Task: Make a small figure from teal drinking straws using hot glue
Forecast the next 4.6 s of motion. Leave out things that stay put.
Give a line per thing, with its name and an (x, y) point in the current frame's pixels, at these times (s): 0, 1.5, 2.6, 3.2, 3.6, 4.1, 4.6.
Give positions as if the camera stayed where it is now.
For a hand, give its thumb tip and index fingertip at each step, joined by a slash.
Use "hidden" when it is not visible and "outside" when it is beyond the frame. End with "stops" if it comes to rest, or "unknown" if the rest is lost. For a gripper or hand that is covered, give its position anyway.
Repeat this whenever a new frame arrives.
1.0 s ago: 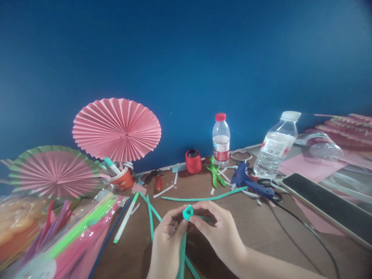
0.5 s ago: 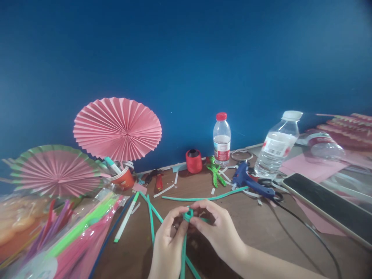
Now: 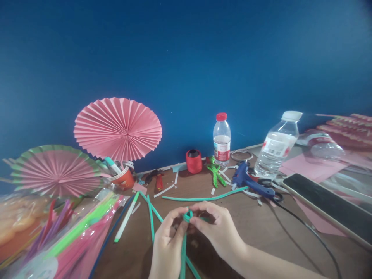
left hand: (187, 219)/(187, 212) (185, 214)/(184, 204) (180, 212)/(185, 209) (184, 214)/(184, 209) (183, 216)/(186, 211) (186, 214)/(185, 212) (191, 219)/(187, 208)
right hand: (192, 220)/(189, 212) (197, 215)/(195, 218) (196, 217)/(192, 218) (192, 215)/(196, 216) (190, 218)/(196, 219) stops

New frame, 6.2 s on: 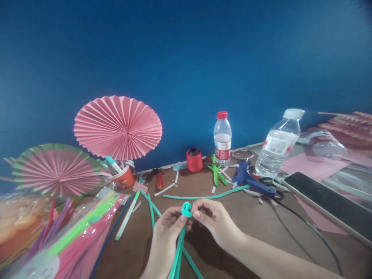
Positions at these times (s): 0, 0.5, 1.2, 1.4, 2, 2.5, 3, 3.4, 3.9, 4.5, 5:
knotted bundle of teal straws: (187, 212) (189, 212) (197, 222) (199, 229) (194, 220) (190, 214) (191, 216) (192, 216) (193, 217) (194, 228) (195, 203)
left hand: (189, 215)/(185, 212) (191, 216)/(187, 213) (197, 224)/(192, 223) (196, 226)/(195, 228) (193, 218)/(189, 224) (188, 225)/(192, 219) (191, 224)/(192, 219) (191, 223)/(193, 218) (193, 218)/(189, 223) (188, 219)/(193, 228) (138, 199)/(141, 189)
right hand: (193, 212)/(195, 216) (196, 209)/(197, 212) (195, 208)/(192, 209) (195, 210)/(193, 216) (197, 226)/(191, 215) (192, 218)/(190, 206) (192, 225)/(188, 210) (193, 226)/(188, 209) (193, 228)/(186, 210) (197, 236)/(188, 222) (197, 206)/(196, 198)

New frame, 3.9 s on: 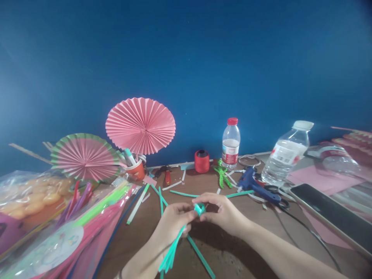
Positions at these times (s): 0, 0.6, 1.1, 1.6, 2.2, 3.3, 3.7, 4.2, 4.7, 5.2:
knotted bundle of teal straws: (199, 210) (200, 218) (202, 198) (197, 206) (196, 207) (198, 209) (198, 211) (198, 214) (196, 212) (194, 214)
left hand: (199, 211)/(195, 215) (196, 210)/(199, 218) (156, 185)/(158, 178) (190, 215)/(196, 207) (189, 214)/(193, 208) (195, 212)/(197, 213) (197, 210)/(196, 215) (197, 212)/(197, 209) (196, 213)/(195, 210) (194, 217)/(198, 210)
right hand: (199, 220)/(193, 203) (202, 226)/(195, 213) (204, 200)/(203, 194) (198, 206)/(195, 206) (197, 216)/(195, 203) (199, 216)/(194, 207) (199, 218)/(194, 207) (198, 219)/(194, 211) (202, 222)/(193, 203) (252, 185)/(247, 187)

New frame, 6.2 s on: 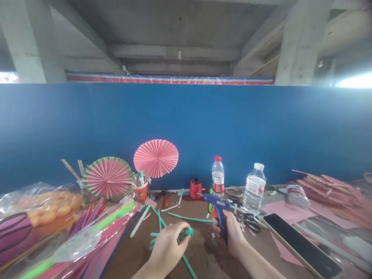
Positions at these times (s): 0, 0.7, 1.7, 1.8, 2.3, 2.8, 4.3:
knotted bundle of teal straws: (188, 232) (182, 230) (183, 228) (182, 228) (182, 228) (187, 237) (175, 223)
blue hot glue gun: (219, 209) (208, 206) (207, 207) (207, 208) (209, 208) (209, 208) (195, 234)
left hand: (185, 236)/(190, 228) (181, 234)/(181, 226) (181, 232)/(182, 229) (180, 230)/(182, 228) (179, 231)/(180, 229) (184, 240)/(189, 239) (177, 226)/(174, 221)
right hand: (221, 210)/(216, 220) (210, 226)/(207, 218) (208, 221)/(208, 219) (208, 221)/(208, 220) (209, 221)/(208, 217) (209, 221)/(208, 218) (203, 245)/(196, 239)

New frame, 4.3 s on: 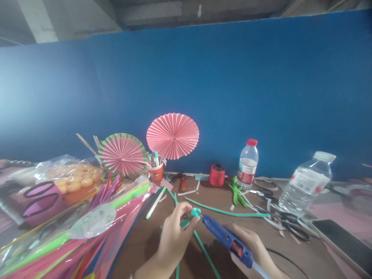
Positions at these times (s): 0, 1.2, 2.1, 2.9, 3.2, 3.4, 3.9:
blue hot glue gun: (227, 239) (226, 243) (225, 245) (227, 241) (226, 239) (227, 236) (232, 231)
right hand: (231, 246)/(221, 236) (225, 246)/(221, 238) (229, 251)/(222, 240) (226, 245)/(218, 234) (228, 244)/(218, 235) (232, 245)/(220, 239) (231, 240)/(229, 225)

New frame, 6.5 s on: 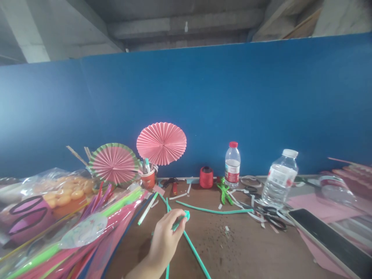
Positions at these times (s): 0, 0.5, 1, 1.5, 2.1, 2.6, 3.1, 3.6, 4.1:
knotted bundle of teal straws: (186, 215) (194, 226) (200, 234) (199, 238) (199, 239) (199, 239) (192, 225) (191, 226) (193, 229)
blue hot glue gun: hidden (219, 215) (221, 219) (221, 221) (221, 224) (221, 224) (223, 217) stops
left hand: (184, 219)/(186, 217) (190, 233)/(194, 229) (198, 242)/(202, 239) (198, 246)/(198, 235) (196, 247)/(199, 235) (198, 246)/(200, 235) (191, 232)/(190, 220) (189, 233)/(187, 218) (188, 237)/(190, 224)

